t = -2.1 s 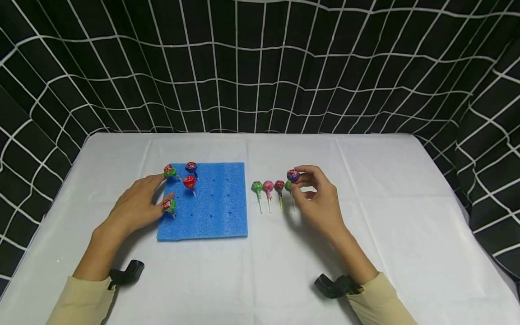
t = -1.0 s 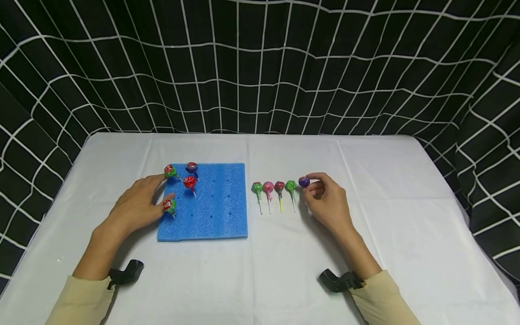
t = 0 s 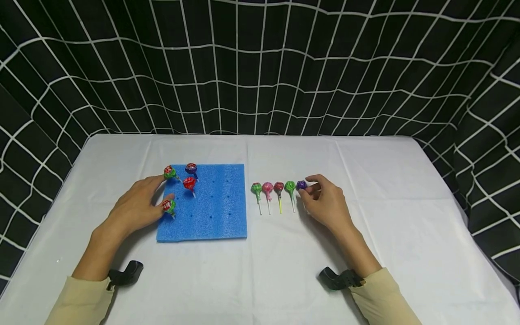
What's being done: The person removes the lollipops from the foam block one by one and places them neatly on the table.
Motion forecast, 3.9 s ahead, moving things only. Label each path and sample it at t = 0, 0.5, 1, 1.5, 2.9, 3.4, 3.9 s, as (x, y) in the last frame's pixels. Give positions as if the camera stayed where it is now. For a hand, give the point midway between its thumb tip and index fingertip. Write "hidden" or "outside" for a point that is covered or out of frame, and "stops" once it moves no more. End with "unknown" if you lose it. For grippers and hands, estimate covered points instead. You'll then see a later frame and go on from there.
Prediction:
right hand: (311, 184) (304, 180) (282, 180) (257, 177) (211, 179) (207, 182) (207, 183)

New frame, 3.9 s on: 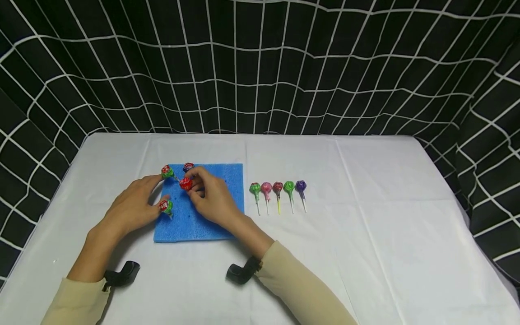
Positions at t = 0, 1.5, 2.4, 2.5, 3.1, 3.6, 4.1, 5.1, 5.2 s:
red lollipop: (186, 183) (206, 179) (244, 182) (249, 183) (275, 177) (298, 177) (309, 178) (313, 186) (313, 186)
right hand: (205, 183) (223, 179) (260, 183) (262, 183) (284, 180) (306, 178) (317, 179) (323, 186) (323, 187)

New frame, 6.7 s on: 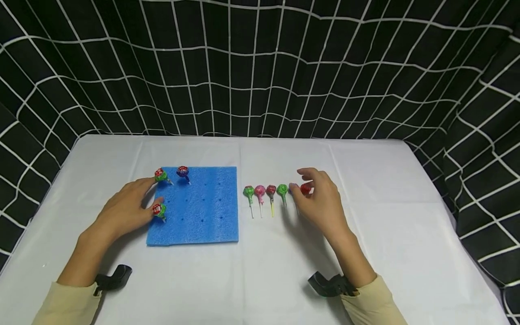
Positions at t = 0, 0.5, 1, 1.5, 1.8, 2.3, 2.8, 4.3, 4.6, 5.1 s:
purple lollipop: (182, 172) (182, 172) (182, 172) (182, 172) (182, 172) (183, 171) (182, 172) (188, 169) (199, 167) (221, 169)
right hand: (302, 177) (256, 176) (219, 174) (210, 172) (205, 171) (203, 172) (201, 171) (207, 168) (218, 167) (237, 171)

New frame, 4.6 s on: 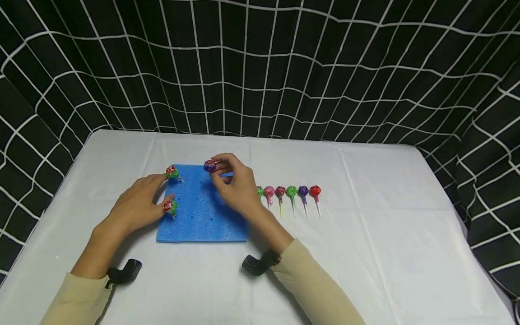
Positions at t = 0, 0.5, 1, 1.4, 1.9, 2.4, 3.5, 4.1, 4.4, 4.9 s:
purple lollipop: (210, 166) (232, 168) (263, 171) (281, 174) (302, 175) (321, 182) (328, 190) stops
right hand: (228, 166) (248, 171) (274, 173) (291, 177) (310, 177) (328, 184) (337, 191) (337, 187) (334, 184) (307, 177)

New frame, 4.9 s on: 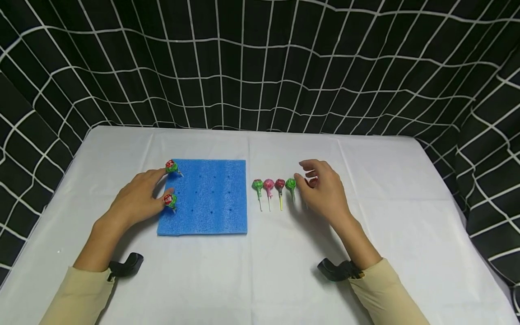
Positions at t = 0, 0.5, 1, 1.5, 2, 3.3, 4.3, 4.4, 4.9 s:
green and red lollipop: (170, 200) (170, 200) (170, 200) (170, 200) (170, 200) (167, 200) (170, 189) (172, 187) (191, 181)
right hand: (306, 171) (273, 173) (236, 179) (214, 189) (196, 197) (188, 198) (193, 189) (195, 186) (212, 182)

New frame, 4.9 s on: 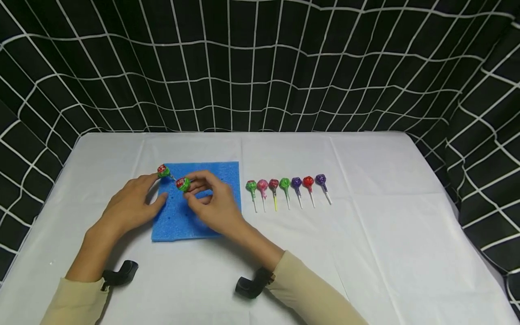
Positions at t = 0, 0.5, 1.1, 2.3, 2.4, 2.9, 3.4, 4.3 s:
green and red lollipop: (184, 184) (214, 179) (249, 172) (295, 169) (300, 169) (317, 169) (331, 174) (333, 179)
right hand: (204, 185) (232, 181) (263, 176) (304, 173) (308, 173) (323, 172) (336, 176) (341, 179)

